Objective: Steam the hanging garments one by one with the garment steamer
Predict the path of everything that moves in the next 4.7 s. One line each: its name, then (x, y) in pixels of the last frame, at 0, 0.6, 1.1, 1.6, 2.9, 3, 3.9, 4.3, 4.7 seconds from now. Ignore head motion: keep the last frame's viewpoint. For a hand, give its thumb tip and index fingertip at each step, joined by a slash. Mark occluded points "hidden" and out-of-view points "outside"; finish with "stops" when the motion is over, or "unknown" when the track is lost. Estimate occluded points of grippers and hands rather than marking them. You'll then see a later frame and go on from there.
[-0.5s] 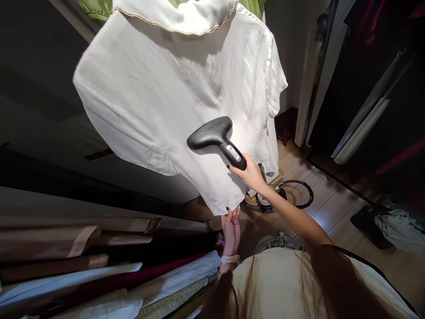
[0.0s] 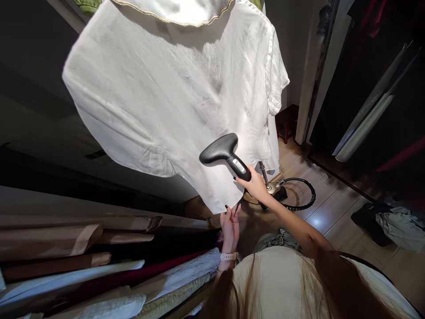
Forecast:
black garment steamer wand: (227, 154) (233, 170) (241, 182) (266, 168) (253, 163) (245, 160) (184, 178) (174, 182) (170, 184)
white short-sleeved collared shirt: (193, 93) (188, 92) (192, 95) (217, 99) (211, 93) (214, 89) (185, 96) (195, 97) (198, 98)
left hand: (230, 207)/(229, 205) (228, 206)/(228, 205) (222, 205)/(222, 204) (227, 196)/(226, 195) (123, 163)/(115, 153) (140, 160)/(129, 149) (63, 197)/(62, 191) (56, 210)/(62, 197) (56, 209)/(36, 184)
right hand: (236, 178)/(241, 171) (242, 190)/(247, 184) (250, 202)/(254, 194) (267, 190)/(272, 186) (259, 191)/(264, 180) (254, 187)/(259, 175) (222, 187)/(216, 164) (215, 184)/(209, 167) (215, 188)/(207, 170)

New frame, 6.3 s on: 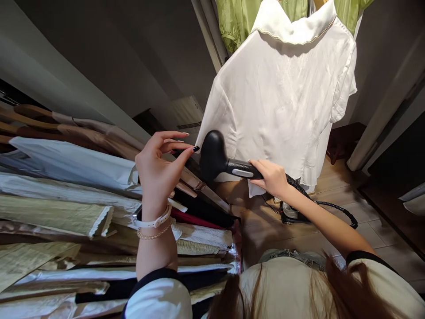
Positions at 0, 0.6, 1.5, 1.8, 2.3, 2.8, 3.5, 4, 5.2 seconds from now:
black garment steamer wand: (224, 163) (220, 162) (233, 150) (233, 157) (234, 143) (239, 155) (244, 153) (235, 147) (232, 125)
left hand: (192, 149)/(186, 137) (192, 146)/(183, 137) (193, 145)/(183, 134) (193, 144)/(185, 133) (193, 144)/(185, 133) (194, 144)/(187, 133) (193, 146)/(186, 135) (190, 147)/(189, 132) (180, 149)/(183, 138)
right hand: (248, 178)/(249, 161) (244, 179)/(246, 162) (255, 170)/(256, 156) (256, 172)/(256, 156) (259, 161)/(259, 146) (270, 157)/(264, 146) (275, 155)/(267, 146) (257, 165)/(257, 151) (255, 155)/(254, 138)

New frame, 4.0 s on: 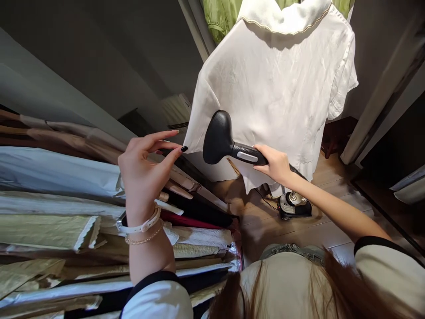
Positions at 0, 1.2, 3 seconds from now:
black garment steamer wand: (229, 146) (225, 124) (218, 127)
left hand: (180, 149)/(178, 133) (169, 152)/(172, 140) (169, 153)/(151, 142)
right hand: (253, 164)/(253, 149) (251, 154)/(249, 136) (245, 157)/(243, 139)

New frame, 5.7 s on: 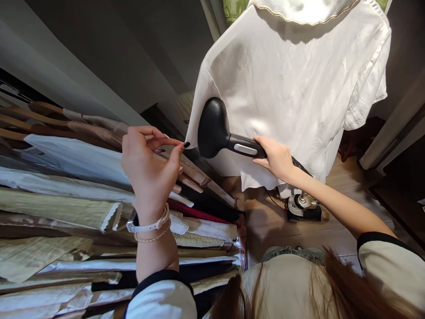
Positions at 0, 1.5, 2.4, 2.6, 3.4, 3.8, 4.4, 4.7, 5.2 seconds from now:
black garment steamer wand: (224, 137) (228, 138) (256, 145) (255, 131) (259, 155) (259, 164) (362, 181) (389, 186) (307, 156)
white short-sleeved collared shirt: (292, 87) (291, 86) (300, 85) (296, 82) (298, 81) (293, 78) (299, 87) (284, 90) (269, 90)
left hand: (180, 147)/(165, 136) (182, 147)/(165, 136) (187, 146)/(169, 133) (186, 145)/(167, 134) (192, 142)/(169, 135) (197, 141)/(171, 134) (292, 191)/(283, 180) (284, 189)/(280, 188) (254, 205)/(253, 204)
right hand: (253, 157)/(252, 140) (254, 159)/(253, 143) (282, 157)/(279, 144) (282, 149)/(280, 134) (282, 163)/(278, 152) (282, 174)/(280, 163) (352, 204)/(369, 202) (363, 206)/(381, 207) (310, 184)/(319, 174)

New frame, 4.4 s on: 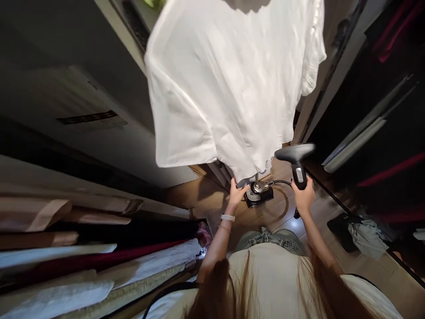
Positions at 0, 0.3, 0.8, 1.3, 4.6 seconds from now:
black garment steamer wand: (296, 161) (311, 161) (255, 149) (228, 140) (348, 163)
white short-sleeved collared shirt: (236, 80) (225, 81) (206, 81) (208, 88) (291, 56)
left hand: (249, 184)/(238, 176) (241, 184)/(237, 185) (212, 213)/(211, 212) (219, 213)/(219, 212) (298, 151)/(296, 157)
right hand: (294, 181)/(303, 176) (300, 180)/(309, 177) (263, 175)/(268, 163) (248, 168)/(249, 153) (333, 171)/(333, 174)

